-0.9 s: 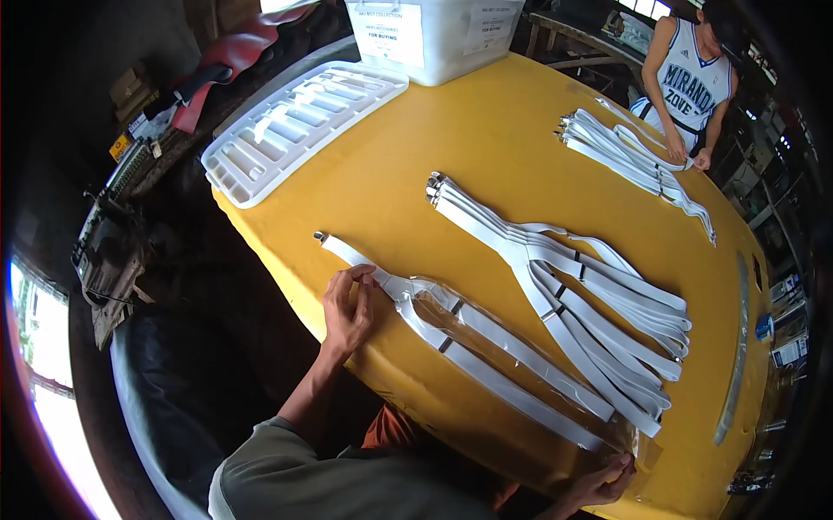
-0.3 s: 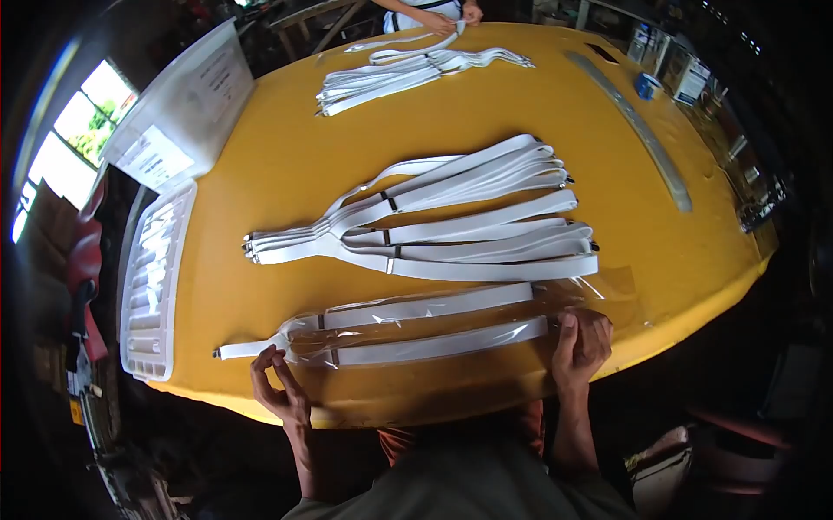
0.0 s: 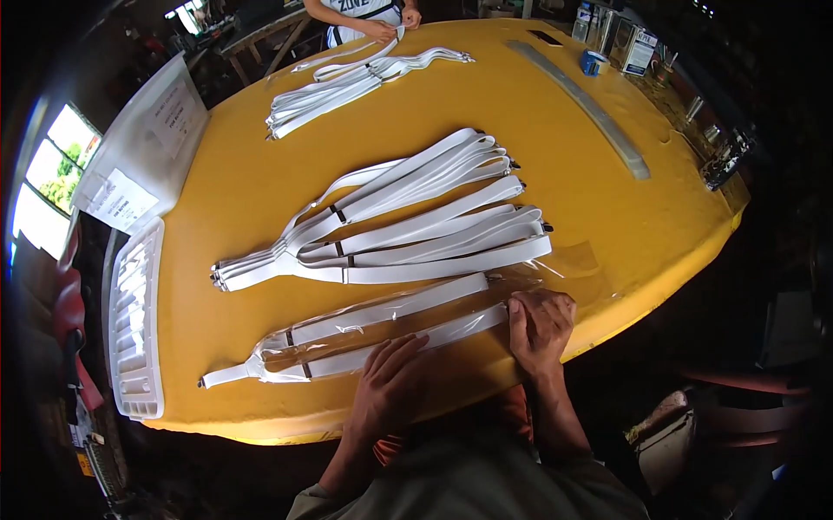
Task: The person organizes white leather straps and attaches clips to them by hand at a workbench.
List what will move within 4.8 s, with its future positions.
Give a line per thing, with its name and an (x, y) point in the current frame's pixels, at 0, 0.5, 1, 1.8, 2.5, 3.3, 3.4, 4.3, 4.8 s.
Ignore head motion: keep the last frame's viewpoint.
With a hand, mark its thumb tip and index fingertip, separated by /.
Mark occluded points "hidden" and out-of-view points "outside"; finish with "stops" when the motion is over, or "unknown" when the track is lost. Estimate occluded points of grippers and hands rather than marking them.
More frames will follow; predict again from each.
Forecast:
white Y-shaped suspenders with clips: (364, 338) (364, 335) (359, 337) (355, 336) (351, 337) (356, 338) (356, 339) (332, 351) (319, 353)
clear plastic sleeve: (416, 321) (421, 318) (414, 320) (408, 323) (408, 323) (415, 320) (414, 320) (386, 332) (373, 334)
left hand: (421, 372)/(423, 350) (425, 370)/(425, 353) (418, 367)/(418, 350) (384, 369)/(373, 338) (387, 369)/(381, 345) (367, 358)/(359, 346) (367, 359)/(359, 349) (360, 356)/(354, 345) (247, 372)/(244, 375)
right hand: (516, 301)/(516, 294) (517, 300)/(519, 291) (527, 299)/(528, 290) (506, 330)/(494, 306) (506, 330)/(493, 303) (511, 305)/(518, 299) (514, 303)/(519, 299) (529, 298)/(531, 293) (527, 296)/(528, 294)

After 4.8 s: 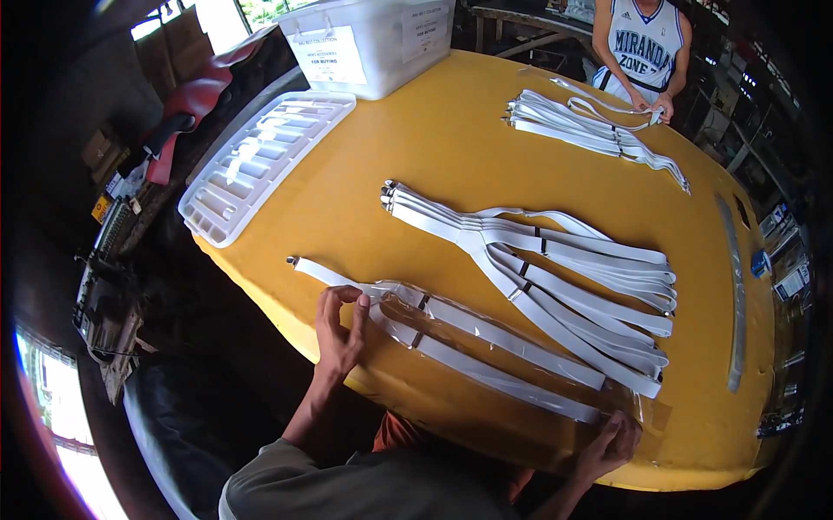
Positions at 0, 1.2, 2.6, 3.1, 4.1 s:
white Y-shaped suspenders with clips: (449, 338) (456, 339) (502, 361) (483, 352) (556, 380)
clear plastic sleeve: (508, 360) (514, 365) (545, 378) (534, 377) (579, 397)
left hand: (364, 298)/(357, 297) (373, 299)/(370, 291) (365, 289)/(366, 280) (359, 287)/(358, 279) (584, 432)/(591, 379)
right hand: (618, 417)/(617, 415) (615, 416)/(615, 415) (625, 426)/(633, 418) (619, 425)/(625, 416) outside

